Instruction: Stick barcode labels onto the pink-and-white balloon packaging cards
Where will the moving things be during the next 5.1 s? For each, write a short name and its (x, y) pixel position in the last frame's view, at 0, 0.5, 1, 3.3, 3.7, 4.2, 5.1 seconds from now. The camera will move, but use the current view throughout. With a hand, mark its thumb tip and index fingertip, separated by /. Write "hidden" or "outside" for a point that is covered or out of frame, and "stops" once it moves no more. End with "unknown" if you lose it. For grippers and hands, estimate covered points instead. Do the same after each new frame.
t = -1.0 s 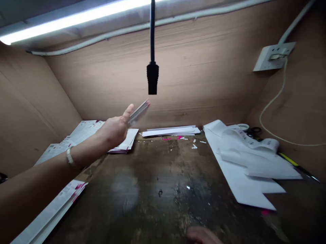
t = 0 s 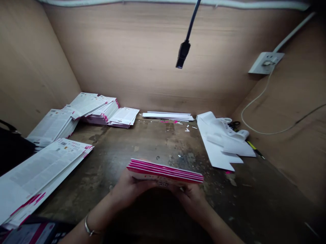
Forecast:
stack of pink-and-white balloon cards: (164, 176) (160, 176) (161, 182) (156, 178) (156, 178) (156, 178) (159, 178)
white paper strip: hidden hidden hidden (171, 112) (175, 154) (175, 170) (172, 170)
left hand: (156, 185)/(157, 169) (155, 168)/(151, 159) (155, 191)/(162, 182) (162, 117)/(163, 116) (164, 154)/(166, 146) (158, 162)/(155, 163) (150, 183)/(148, 168)
right hand: (173, 184)/(166, 178) (170, 171)/(164, 164) (174, 167)/(175, 165) (161, 165)/(158, 155) (184, 157)/(175, 151) (174, 174)/(171, 156) (177, 172)/(177, 180)

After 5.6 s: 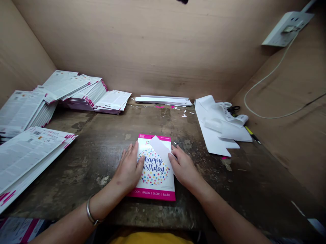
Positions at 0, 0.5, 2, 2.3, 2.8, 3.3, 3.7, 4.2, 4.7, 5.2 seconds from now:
stack of pink-and-white balloon cards: (153, 166) (152, 166) (152, 166) (150, 166) (152, 165) (151, 173) (155, 178) (162, 171) (157, 174) (156, 174)
white paper strip: (162, 151) (172, 161) (181, 167) (180, 167) (188, 166) (160, 164) (156, 175) (161, 167) (154, 169) (154, 168)
left hand: (143, 156)/(137, 142) (151, 155)/(148, 161) (140, 187)/(148, 178) (136, 163)/(138, 155) (152, 158)/(147, 153) (145, 166)/(134, 150) (144, 170)/(137, 152) (133, 165)/(142, 170) (129, 166)/(128, 162) (137, 170)/(139, 173)
right hand: (171, 154)/(169, 159) (169, 155)/(166, 148) (153, 167)/(147, 159) (154, 175)/(148, 165) (156, 176)/(149, 166) (173, 169)/(176, 151) (171, 178)/(159, 166) (175, 169)/(167, 158) (166, 171)/(160, 164) (163, 169)/(158, 164)

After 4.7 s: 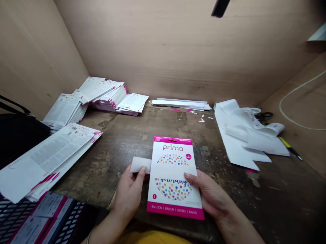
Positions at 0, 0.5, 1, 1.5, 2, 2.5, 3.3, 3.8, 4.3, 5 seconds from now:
white paper strip: (171, 171) (171, 171) (168, 171) (164, 166) (162, 169) (159, 166) (165, 169) (166, 172) (167, 172) (169, 172)
left hand: (148, 165)/(146, 162) (154, 170)/(155, 173) (156, 171)/(158, 174) (158, 171)/(160, 171) (153, 165)/(149, 169) (154, 167)/(151, 169) (157, 174)/(161, 169) (163, 183)/(166, 179) (166, 197)/(170, 178) unknown
right hand: (184, 175)/(177, 167) (180, 173)/(175, 167) (183, 185)/(177, 168) (157, 187)/(160, 167) (161, 203)/(161, 174) (154, 201)/(159, 169) (162, 213)/(163, 174) (167, 209)/(168, 172) (172, 204)/(165, 174) outside

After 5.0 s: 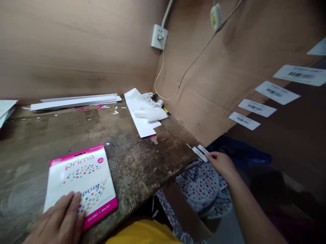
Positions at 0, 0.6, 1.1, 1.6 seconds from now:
white paper strip: (75, 189) (78, 187) (75, 189) (65, 194)
white barcode label: (200, 154) (197, 153) (73, 186) (77, 186)
right hand: (208, 152)/(210, 158) (202, 153)/(202, 156) (82, 177)/(91, 179) (83, 180)/(89, 182)

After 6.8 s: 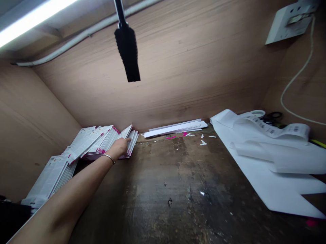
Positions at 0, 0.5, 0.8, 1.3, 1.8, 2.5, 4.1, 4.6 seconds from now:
stack of pink-and-white balloon cards: (125, 134) (126, 135) (124, 122) (179, 237) (181, 236) (188, 243) (180, 222) (180, 222)
left hand: (130, 146)/(129, 142) (131, 146)/(129, 141) (125, 134)/(122, 131) outside outside outside (158, 133)/(157, 132) (157, 133)/(156, 132)

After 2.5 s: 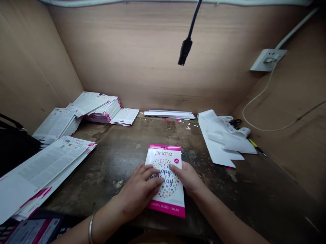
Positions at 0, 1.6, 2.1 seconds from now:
stack of pink-and-white balloon cards: (165, 178) (161, 171) (161, 171)
left hand: (157, 183)/(163, 172) (157, 113)/(156, 113) (157, 113)/(156, 112)

